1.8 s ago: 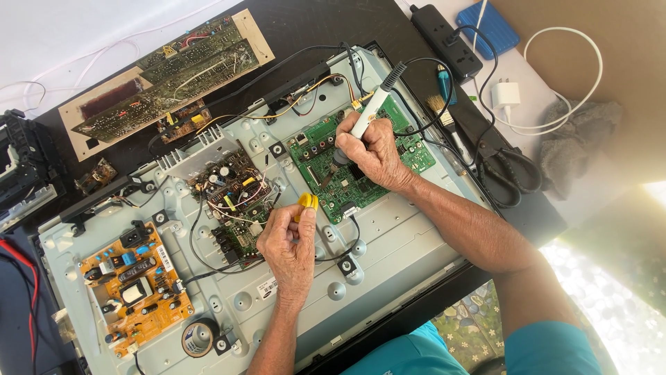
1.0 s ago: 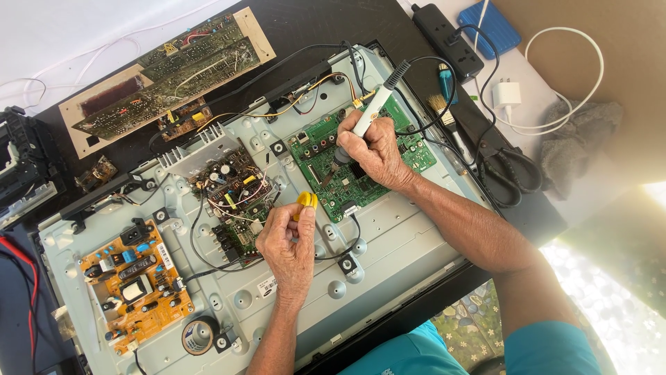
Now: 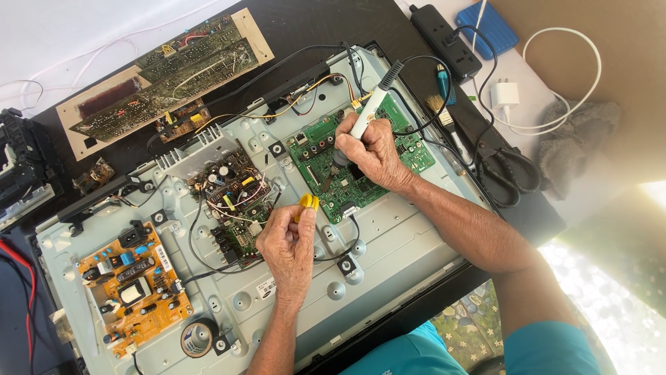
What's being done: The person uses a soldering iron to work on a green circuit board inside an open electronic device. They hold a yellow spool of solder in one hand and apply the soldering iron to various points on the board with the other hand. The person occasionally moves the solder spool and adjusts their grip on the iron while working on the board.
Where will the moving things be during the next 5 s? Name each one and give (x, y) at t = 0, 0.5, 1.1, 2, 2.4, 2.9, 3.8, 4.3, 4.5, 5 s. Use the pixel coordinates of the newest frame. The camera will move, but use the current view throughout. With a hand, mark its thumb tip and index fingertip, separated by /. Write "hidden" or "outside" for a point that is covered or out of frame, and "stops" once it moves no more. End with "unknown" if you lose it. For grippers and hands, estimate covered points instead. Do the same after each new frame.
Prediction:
white soldering iron: (362, 123) (363, 122) (361, 123) (364, 121) (361, 123) (367, 118) (382, 95) (376, 103) (380, 96) (383, 97)
yellow solder spool: (309, 203) (307, 204) (309, 203) (309, 205) (309, 205) (304, 204) (313, 176) (313, 168) (313, 167) (307, 167)
left hand: (306, 206)/(309, 212) (305, 207)/(307, 213) (308, 207)/(308, 213) (307, 209)/(309, 214) (307, 209)/(309, 214) (301, 212)/(304, 214) (311, 185)/(316, 186) (312, 173)/(316, 176) (313, 173)/(315, 176) (306, 172)/(310, 176)
right hand: (335, 133)/(335, 146) (336, 133)/(336, 146) (336, 133)/(335, 145) (337, 132)/(335, 144) (335, 133)/(333, 146) (338, 127)/(335, 139) (364, 97)/(356, 95) (361, 101)/(351, 107) (350, 103)/(349, 99) (358, 96)/(347, 100)

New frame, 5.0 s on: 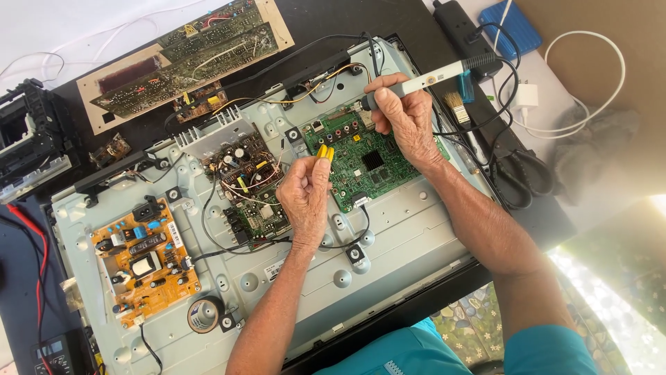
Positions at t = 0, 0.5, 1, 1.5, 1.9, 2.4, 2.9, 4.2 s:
white soldering iron: (406, 89) (409, 95) (401, 98) stops
left hand: (323, 159)/(326, 164) (331, 147)/(330, 153) stops
right hand: (381, 87)/(369, 90) (385, 90)/(376, 102) (375, 96)/(372, 107) (369, 99)/(368, 108) (369, 98)/(367, 110) (370, 97)/(368, 109) stops

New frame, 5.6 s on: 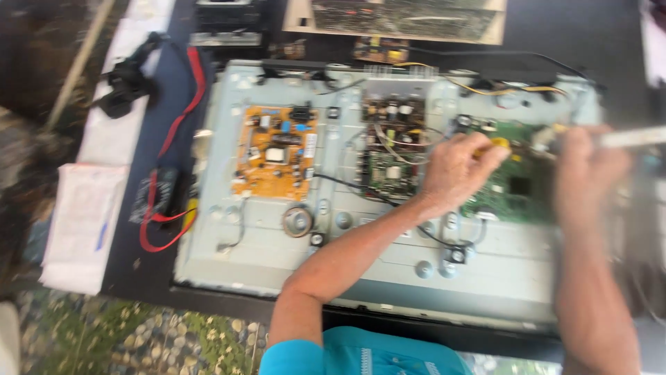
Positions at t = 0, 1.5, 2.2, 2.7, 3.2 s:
white soldering iron: (609, 140) (605, 145) (605, 145) (653, 172) (583, 204)
right hand: (582, 135)/(589, 141) (575, 128)/(560, 137) (573, 128)/(556, 137) (628, 155)/(608, 161) (568, 206)/(566, 213)

